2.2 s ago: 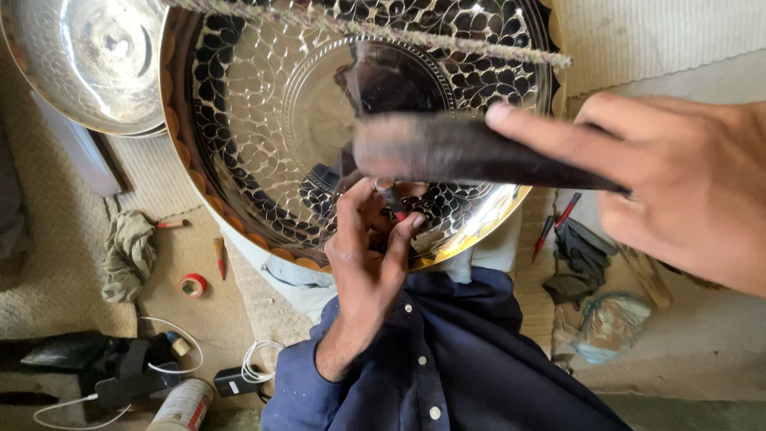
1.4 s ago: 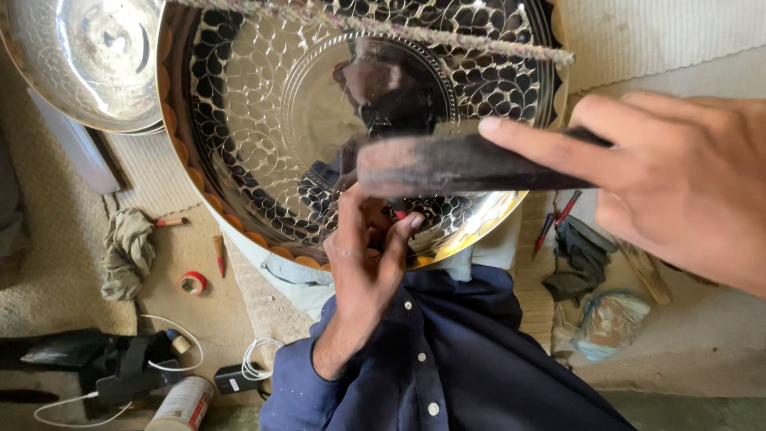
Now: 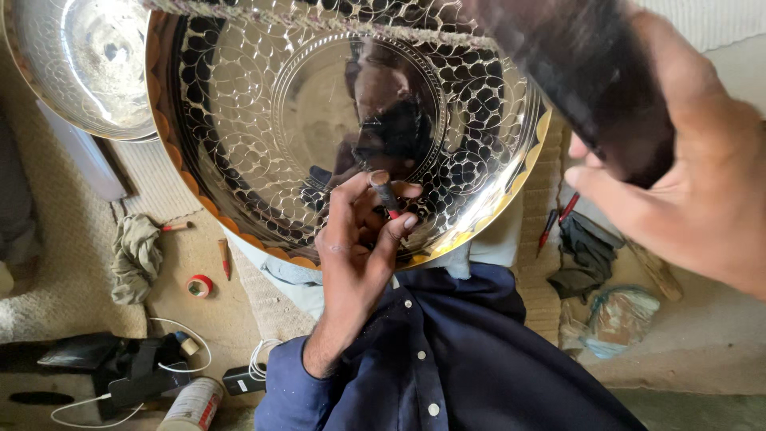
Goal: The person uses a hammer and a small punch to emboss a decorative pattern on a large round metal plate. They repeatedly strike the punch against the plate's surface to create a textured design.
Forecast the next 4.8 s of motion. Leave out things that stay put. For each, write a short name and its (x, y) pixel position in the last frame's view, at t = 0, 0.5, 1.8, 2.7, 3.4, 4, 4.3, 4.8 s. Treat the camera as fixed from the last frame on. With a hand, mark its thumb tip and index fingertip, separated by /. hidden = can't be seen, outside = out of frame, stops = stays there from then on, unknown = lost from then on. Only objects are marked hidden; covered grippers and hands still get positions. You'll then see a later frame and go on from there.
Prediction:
dark flat wooden mallet: (580, 72) (491, 143) (487, 158) (681, 83) (509, 127) (523, 102) (496, 152) (537, 98)
small metal punch with red band: (388, 200) (390, 199) (391, 203) (395, 192) (398, 188) (401, 190) (402, 195) (394, 190)
left hand: (404, 217)/(379, 178) (405, 217)/(384, 175) (405, 218)/(383, 171) (403, 211)/(394, 166) (404, 212)/(395, 163) (408, 215)/(399, 165) (406, 216)/(401, 163) (401, 211)/(391, 171)
right hand: (577, 173)/(549, 65) (594, 181)/(517, 117) (596, 179)/(515, 126) (584, 157)/(610, 84) (579, 192)/(550, 102) (569, 189)/(563, 74) (595, 175)/(532, 132) (573, 176)/(595, 73)

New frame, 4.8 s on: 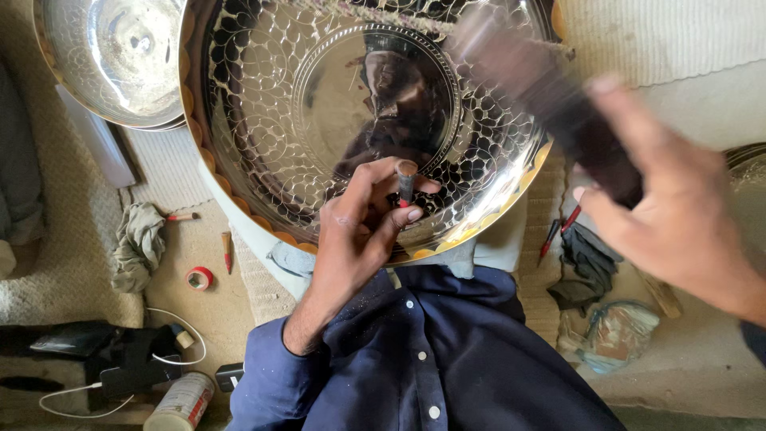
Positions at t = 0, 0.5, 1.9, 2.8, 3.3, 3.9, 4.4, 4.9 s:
dark flat wooden mallet: (551, 105) (505, 144) (495, 152) (503, 145) (517, 110) (491, 144) (634, 254) (655, 294)
small metal punch with red band: (406, 187) (397, 189) (405, 192) (404, 188) (396, 183) (379, 184) (449, 193) (470, 242)
left hand: (411, 208)/(404, 168) (412, 206)/(391, 168) (415, 202)/(400, 160) (415, 203)/(404, 164) (408, 196)/(397, 161) (402, 198)/(374, 167) (435, 215)/(461, 177) (448, 257)/(502, 234)
right hand: (581, 184)/(609, 83) (616, 171)/(545, 118) (604, 167)/(522, 130) (606, 172)/(536, 119) (587, 156)/(574, 72) (598, 177)/(523, 116) (525, 242)/(604, 209) (555, 297)/(604, 286)

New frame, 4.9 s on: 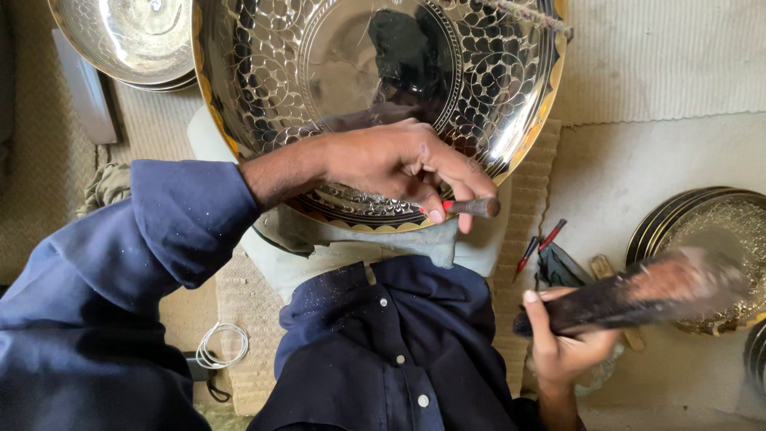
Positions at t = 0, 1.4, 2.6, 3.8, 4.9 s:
dark flat wooden mallet: (632, 297) (647, 224) (602, 210) (619, 203) (659, 142)
small metal punch with red band: (467, 207) (479, 199) (477, 201) (482, 187) (483, 177)
left hand: (443, 224)/(500, 200) (458, 220)/(504, 190) (453, 214)/(507, 192) (458, 205)/(506, 173) (462, 196)/(501, 160)
right hand: (536, 297)/(584, 287) (588, 268)/(613, 240) (590, 251)/(625, 217) (533, 246)/(615, 224) (587, 234)/(631, 193)

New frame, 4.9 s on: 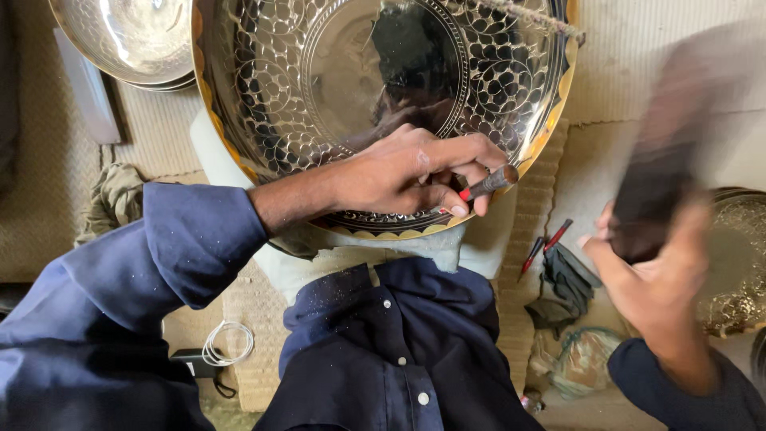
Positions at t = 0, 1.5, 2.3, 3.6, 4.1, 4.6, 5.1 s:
dark flat wooden mallet: (664, 150) (647, 137) (682, 205) (558, 139) (630, 109) (552, 138) (707, 126)
small metal punch with red band: (485, 186) (483, 190) (475, 173) (471, 159) (473, 155) (470, 159) (468, 152)
left hand: (464, 204)/(503, 169) (455, 203)/(500, 176) (459, 197)/(496, 138) (462, 184)/(488, 125) (457, 181)/(481, 130) (456, 183)/(475, 128) (454, 177)/(477, 120)
right hand: (590, 240)/(635, 200) (587, 223)/(658, 146) (599, 219)/(720, 193) (619, 187)/(610, 119) (601, 193)/(641, 106) (612, 193)/(601, 128) (612, 180)/(634, 169)

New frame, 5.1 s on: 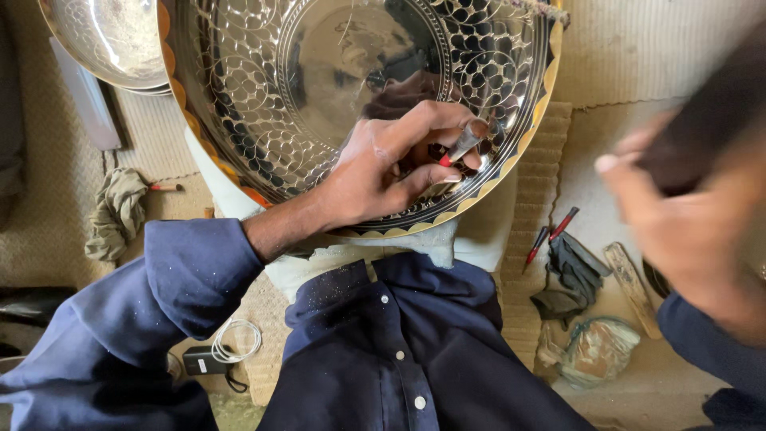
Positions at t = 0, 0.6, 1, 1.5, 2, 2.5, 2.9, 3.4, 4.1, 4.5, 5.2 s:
dark flat wooden mallet: (718, 108) (532, 109) (622, 80) (536, 110) (606, 81) (713, 133) (642, 75) (524, 100) (562, 80) (536, 101) (675, 74)
small metal punch with red band: (461, 146) (451, 141) (454, 136) (450, 142) (450, 141) (445, 136) (442, 131) (440, 133) (441, 130) (433, 128) (441, 123)
left hand: (448, 173)/(468, 112) (448, 166)/(451, 108) (449, 164)/(454, 102) (449, 165)/(450, 112) (437, 168)/(438, 119) (439, 163)/(440, 102) (441, 157)/(439, 98) (442, 155)/(441, 102) (438, 154)/(443, 99) (445, 146)/(445, 93) (442, 146)/(447, 93)
right hand: (615, 168)/(638, 156) (612, 163)/(604, 73) (611, 155)/(653, 55) (625, 161)/(588, 72) (603, 164)/(641, 50) (647, 142)/(665, 136) (613, 129)/(637, 56) (606, 150)/(595, 44) (618, 143)/(627, 47) (624, 154)/(602, 79) (595, 141)/(621, 79)

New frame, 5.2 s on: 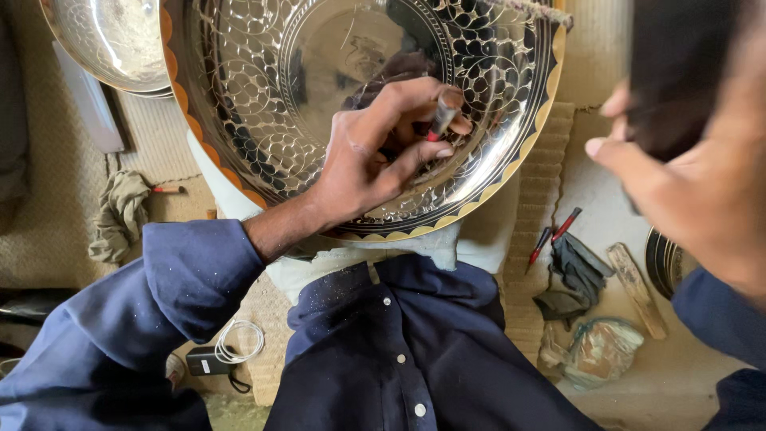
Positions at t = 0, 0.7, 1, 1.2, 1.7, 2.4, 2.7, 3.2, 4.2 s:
dark flat wooden mallet: (682, 66) (668, 67) (546, 84) (541, 91) (610, 68) (609, 127) (705, 196) (671, 94) (569, 89)
small metal punch with red band: (442, 120) (446, 115) (443, 117) (439, 124) (448, 116) (478, 131) (476, 125) (474, 111) (472, 113)
left hand: (443, 144)/(447, 89) (440, 141)/(445, 90) (444, 138)/(444, 91) (437, 140)/(443, 86) (441, 141)/(446, 93) (452, 148)/(489, 96) (454, 147)/(483, 95) (461, 139)/(480, 79) (453, 132)/(474, 91)
right hand: (600, 136)/(626, 71) (613, 138)/(641, 53) (628, 137)/(615, 60) (633, 143)/(607, 66) (641, 133)/(657, 32) (521, 194)/(612, 163) (604, 184)/(686, 175) (607, 160)/(685, 79) (628, 160)/(670, 79)

